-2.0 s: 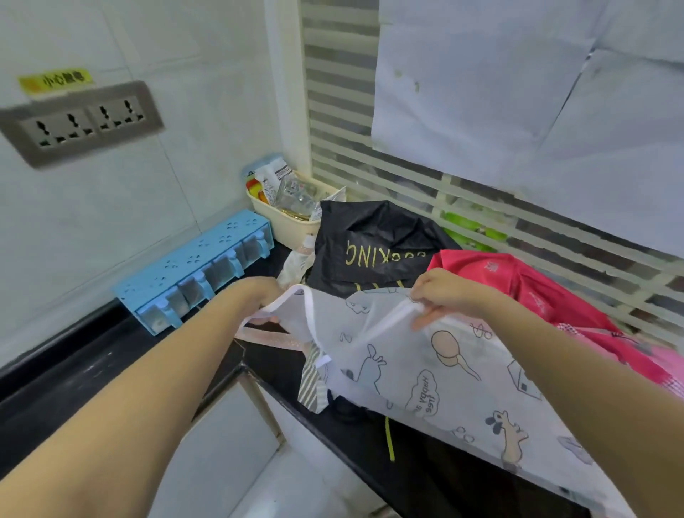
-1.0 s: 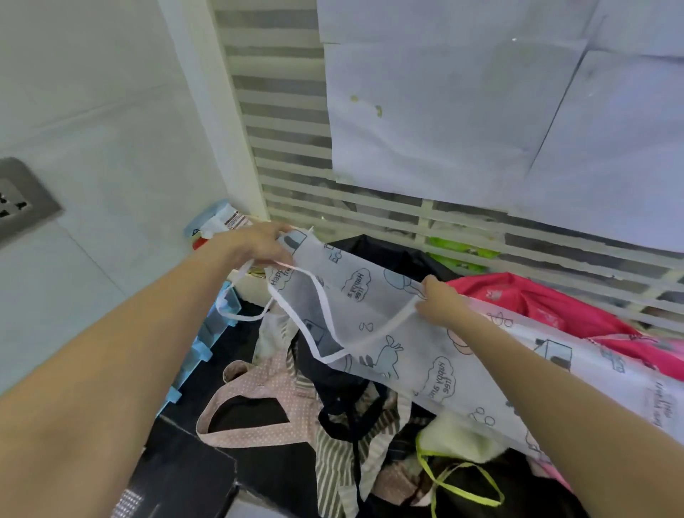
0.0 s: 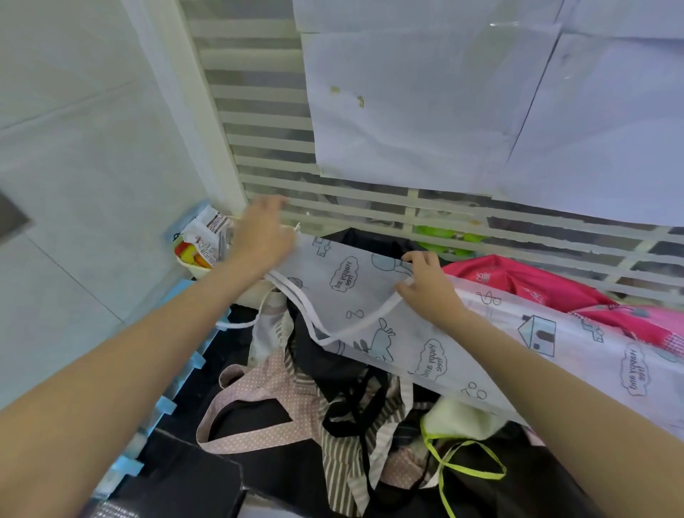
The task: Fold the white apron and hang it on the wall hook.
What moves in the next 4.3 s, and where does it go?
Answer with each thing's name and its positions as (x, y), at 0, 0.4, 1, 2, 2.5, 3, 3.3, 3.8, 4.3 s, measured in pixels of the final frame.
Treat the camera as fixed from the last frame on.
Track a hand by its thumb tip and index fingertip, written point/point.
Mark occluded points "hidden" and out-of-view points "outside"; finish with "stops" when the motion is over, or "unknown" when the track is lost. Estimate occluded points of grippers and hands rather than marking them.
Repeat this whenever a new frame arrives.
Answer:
white cartoon-print apron: (460, 347) (490, 348) (490, 331) (535, 352) (520, 350) (528, 366) (542, 366) (576, 388) (569, 402)
left hand: (290, 229)/(293, 206) (335, 361)/(359, 345) (334, 310)/(335, 312) (645, 437)/(653, 413) (630, 449)/(619, 440) outside outside outside outside
right hand: (394, 281)/(399, 259) (395, 369)/(405, 366) (475, 363)/(462, 354) outside outside outside outside outside outside

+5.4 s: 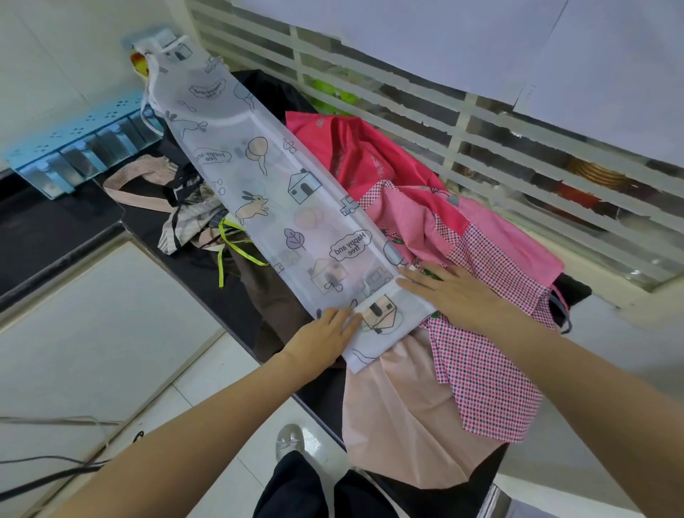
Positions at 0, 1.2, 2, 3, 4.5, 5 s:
white cartoon-print apron: (283, 205) (269, 200) (274, 206) (273, 214) (289, 219) (288, 217)
left hand: (340, 343)/(360, 304) (301, 304)/(302, 316) (333, 374)/(319, 307) (270, 319)/(257, 320) (253, 315)/(248, 326) (271, 352)/(290, 296)
right hand: (450, 297)/(397, 268) (388, 263)/(389, 265) (398, 281)/(361, 263) (363, 279)/(368, 295) (339, 286)/(351, 306) (308, 307)/(314, 280)

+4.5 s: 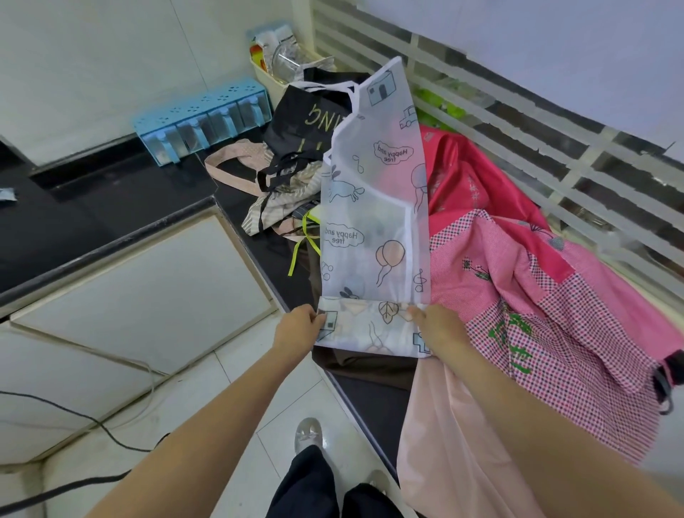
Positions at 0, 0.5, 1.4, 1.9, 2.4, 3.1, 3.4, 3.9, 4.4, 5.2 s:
white cartoon-print apron: (374, 224) (375, 223) (390, 249) (382, 249) (383, 234) (372, 251) (371, 248) (369, 236) (371, 239) (375, 247)
left hand: (321, 310)/(314, 320) (330, 351)/(359, 301) (318, 309)/(315, 319) (330, 263)/(316, 252) (334, 265)/(321, 264) (332, 242)/(320, 238) (329, 217)/(320, 214) (326, 211)/(322, 209) (333, 311)/(345, 290) (313, 297)/(311, 299)
right hand: (411, 302)/(418, 325) (380, 317)/(389, 291) (395, 326)/(409, 329) (392, 280)/(404, 252) (350, 291)/(347, 240) (362, 268)/(387, 234) (367, 267)/(368, 218) (366, 167)/(383, 125) (391, 298)/(378, 293) (385, 312)/(387, 304)

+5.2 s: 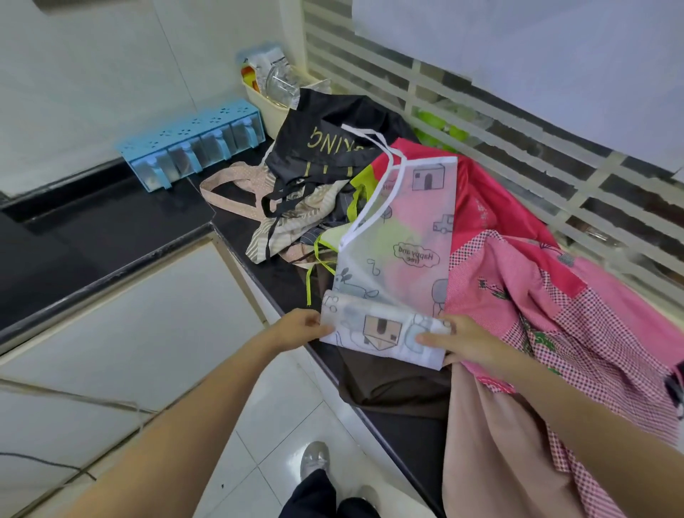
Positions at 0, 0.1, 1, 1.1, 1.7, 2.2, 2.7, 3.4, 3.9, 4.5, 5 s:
white cartoon-print apron: (395, 272) (395, 277) (398, 274) (396, 277) (397, 310) (404, 316) (395, 333) (395, 323) (381, 321) (483, 305) (537, 244)
left hand: (334, 328)/(329, 329) (334, 322)/(323, 336) (358, 342)/(368, 296) (361, 336)/(360, 302) (344, 316)/(333, 291) (356, 350)/(392, 315) (374, 327)/(382, 290) (378, 317)/(370, 313) (394, 272)/(409, 269) (473, 245)/(445, 238) (447, 229)/(460, 244)
right hand: (413, 340)/(414, 331) (411, 328)/(411, 327) (394, 353)/(395, 308) (422, 324)/(422, 322) (404, 327)/(410, 333) (409, 321)/(422, 310) (396, 347)/(417, 340) (411, 334)/(413, 325) (406, 329)/(400, 305) (481, 319)/(479, 305) (541, 262)/(516, 245)

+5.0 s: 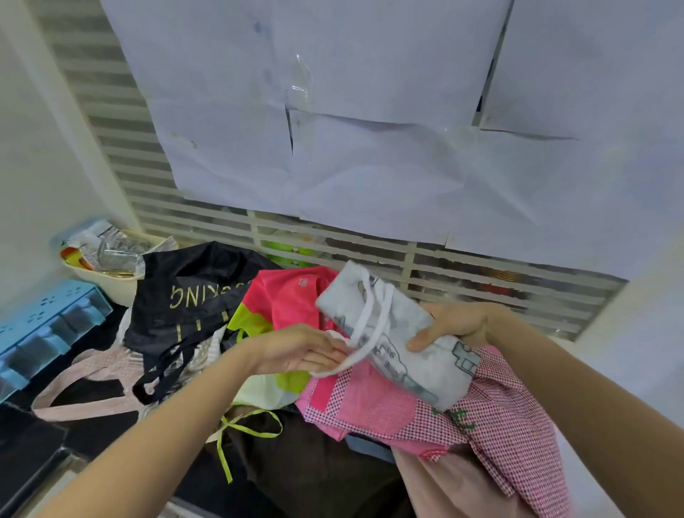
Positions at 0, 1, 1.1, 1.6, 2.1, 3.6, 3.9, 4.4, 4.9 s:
white cartoon-print apron: (398, 336) (383, 377) (385, 376) (378, 319) (356, 317) (338, 271) (327, 273) (380, 338) (359, 378)
left hand: (333, 348)/(349, 355) (368, 371)/(387, 299) (361, 365)/(379, 295) (341, 327)/(350, 315) (336, 324)/(348, 310) (308, 250)/(328, 265) (299, 253)/(310, 270) (366, 308)/(374, 328) (364, 343)/(361, 354)
right hand: (406, 357)/(386, 345) (373, 369)/(367, 318) (387, 347)/(367, 322) (439, 304)/(436, 302) (433, 275)/(427, 262) (461, 322)/(459, 326) (469, 276)/(465, 277) (434, 239)/(420, 251) (398, 245)/(383, 255)

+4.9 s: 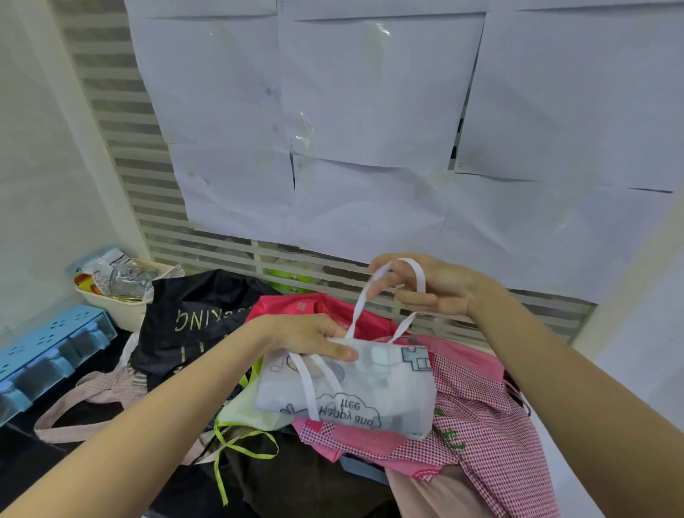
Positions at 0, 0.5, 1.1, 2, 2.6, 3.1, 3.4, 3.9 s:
white cartoon-print apron: (351, 385) (332, 328) (382, 282) (353, 293) (380, 304) (426, 366) (420, 345) (407, 308)
left hand: (355, 356)/(353, 366) (338, 301)/(340, 313) (354, 260)/(371, 263) (334, 266)/(347, 269) (357, 298)/(370, 295) (394, 318)/(381, 308) (387, 304)/(351, 310) (387, 302)/(375, 296)
right hand: (381, 265)/(371, 276) (382, 347)/(386, 335) (411, 293)/(404, 293) (394, 261)/(382, 247) (386, 254)/(384, 258) (386, 340)/(382, 327) (396, 305)/(383, 291) (433, 248)/(429, 247)

